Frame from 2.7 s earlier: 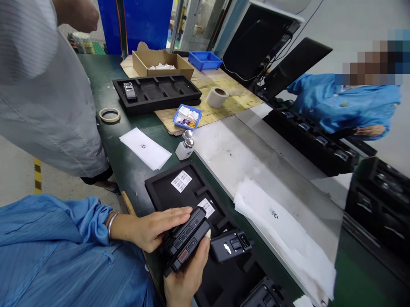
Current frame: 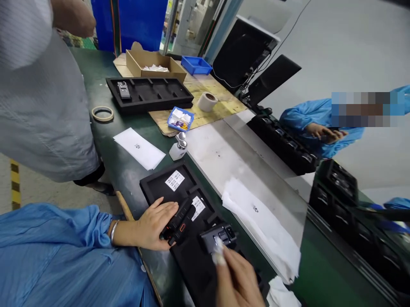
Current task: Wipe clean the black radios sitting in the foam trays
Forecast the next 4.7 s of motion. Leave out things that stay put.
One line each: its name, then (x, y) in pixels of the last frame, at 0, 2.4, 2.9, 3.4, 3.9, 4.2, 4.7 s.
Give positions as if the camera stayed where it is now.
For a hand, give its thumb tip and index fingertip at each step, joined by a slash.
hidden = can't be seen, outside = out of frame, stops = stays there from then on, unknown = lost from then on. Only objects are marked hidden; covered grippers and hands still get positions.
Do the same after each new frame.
black radio: (176, 218) (176, 217) (174, 217) (184, 227) (181, 229) (182, 221) (196, 187)
black radio: (183, 224) (182, 222) (183, 221) (198, 234) (192, 236) (192, 229) (208, 210)
left hand: (171, 240)/(180, 207) (169, 233)/(180, 206) (178, 219)/(184, 202) (175, 238)/(194, 208) (170, 242)/(192, 217) (173, 237)/(197, 208) (186, 193)/(204, 205)

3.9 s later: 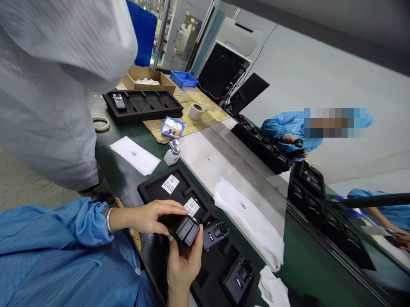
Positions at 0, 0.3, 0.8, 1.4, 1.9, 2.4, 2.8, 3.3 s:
black radio: (181, 225) (181, 219) (191, 188) (179, 177) (177, 183) stops
black radio: (190, 235) (190, 228) (203, 209) (190, 205) stops
black radio: (215, 234) (215, 234) (215, 234) (215, 234) (219, 230) (217, 232) (217, 232) (224, 253)
black radio: (238, 279) (238, 279) (238, 279) (238, 279) (238, 279) (241, 271) (240, 267) (230, 263)
left hand: (172, 237)/(190, 213) (174, 233)/(194, 205) (183, 194)/(199, 203) (176, 193)/(183, 201) (215, 257)/(227, 242) (217, 245)/(224, 221) (223, 249)/(220, 220) (234, 269)/(229, 241)
right hand: (175, 238)/(200, 228) (175, 232)/(199, 217) (203, 212)/(202, 196) (203, 221)/(195, 204) outside (241, 272)/(259, 274) (234, 270)/(261, 270) (238, 275)/(242, 261)

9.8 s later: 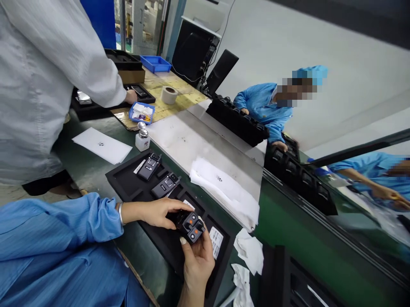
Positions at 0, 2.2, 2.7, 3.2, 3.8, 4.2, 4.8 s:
black radio: (186, 222) hidden hidden (180, 216) stops
black radio: (195, 230) hidden hidden (186, 223) stops

